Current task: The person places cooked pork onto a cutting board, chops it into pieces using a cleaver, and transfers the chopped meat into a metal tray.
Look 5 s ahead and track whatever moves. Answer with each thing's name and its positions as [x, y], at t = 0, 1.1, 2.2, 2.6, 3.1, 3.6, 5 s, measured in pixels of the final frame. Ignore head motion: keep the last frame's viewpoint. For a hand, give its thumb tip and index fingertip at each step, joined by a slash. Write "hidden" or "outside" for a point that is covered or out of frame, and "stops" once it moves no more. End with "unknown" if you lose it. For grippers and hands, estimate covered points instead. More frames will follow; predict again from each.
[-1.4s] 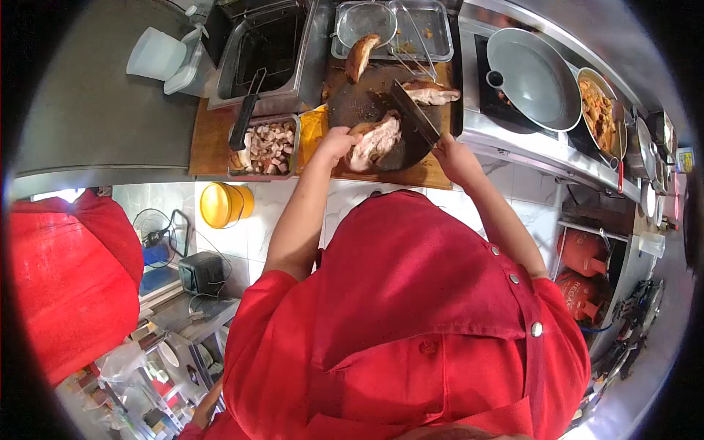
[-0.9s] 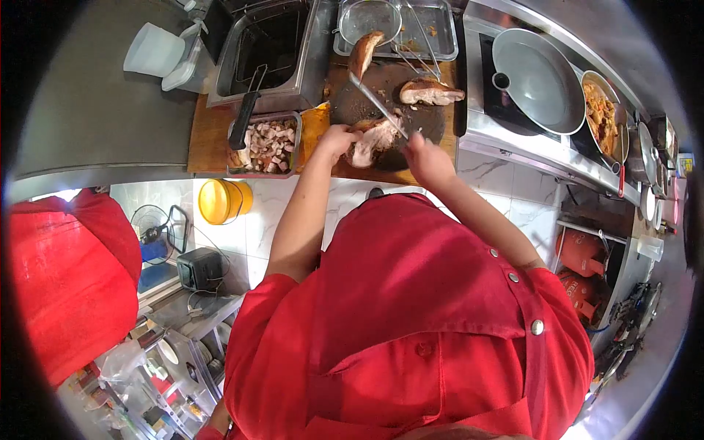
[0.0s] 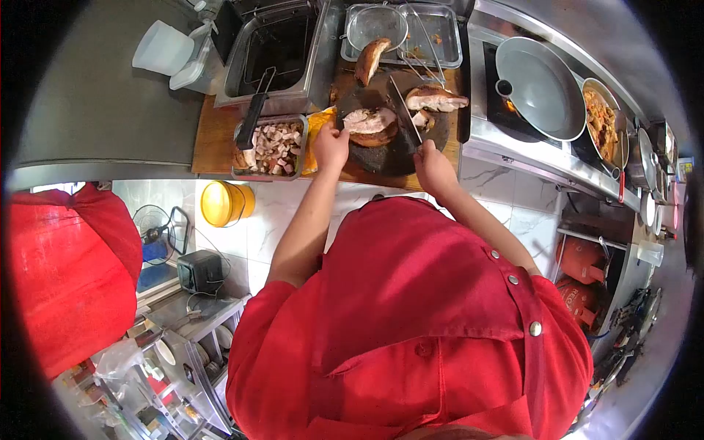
steel cleaver: [405, 114] [406, 119] [410, 115] [392, 121] [379, 119] [386, 123] [456, 142]
piece of cooked pork: [370, 125] [374, 127] [376, 116] [376, 128] [370, 133] [371, 132] [391, 126]
left hand: [345, 128]/[335, 126] [376, 144]/[358, 138] [372, 123]/[365, 115] [372, 133]/[362, 123] [370, 134]/[359, 124] [368, 134]/[360, 124] [360, 128]/[372, 113]
right hand: [417, 155]/[425, 152] [415, 161]/[423, 157] [424, 160]/[434, 159] [413, 166]/[421, 161] [398, 157]/[407, 152] [404, 164]/[412, 158] [463, 186]/[470, 188]

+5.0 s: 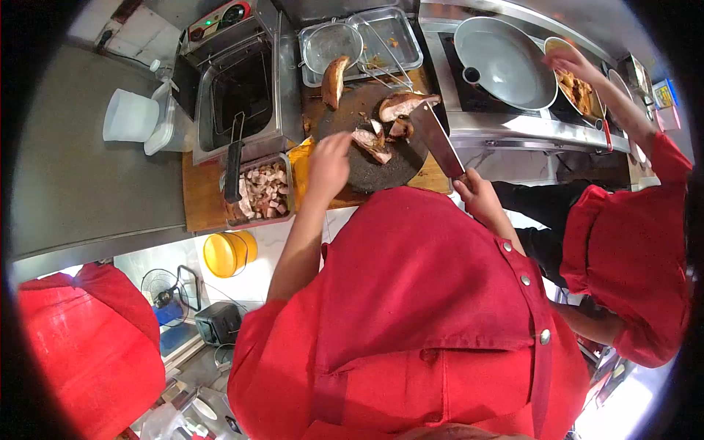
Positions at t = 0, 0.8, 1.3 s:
steel cleaver: [438, 142] [380, 143] [382, 134]
piece of cooked pork: [371, 144] [359, 165] [353, 147]
left hand: [341, 154]/[349, 135] [353, 166]/[354, 167] [348, 150]/[357, 150]
right hand: [456, 184]/[463, 183] [406, 180]/[416, 174] [402, 174]/[411, 168]

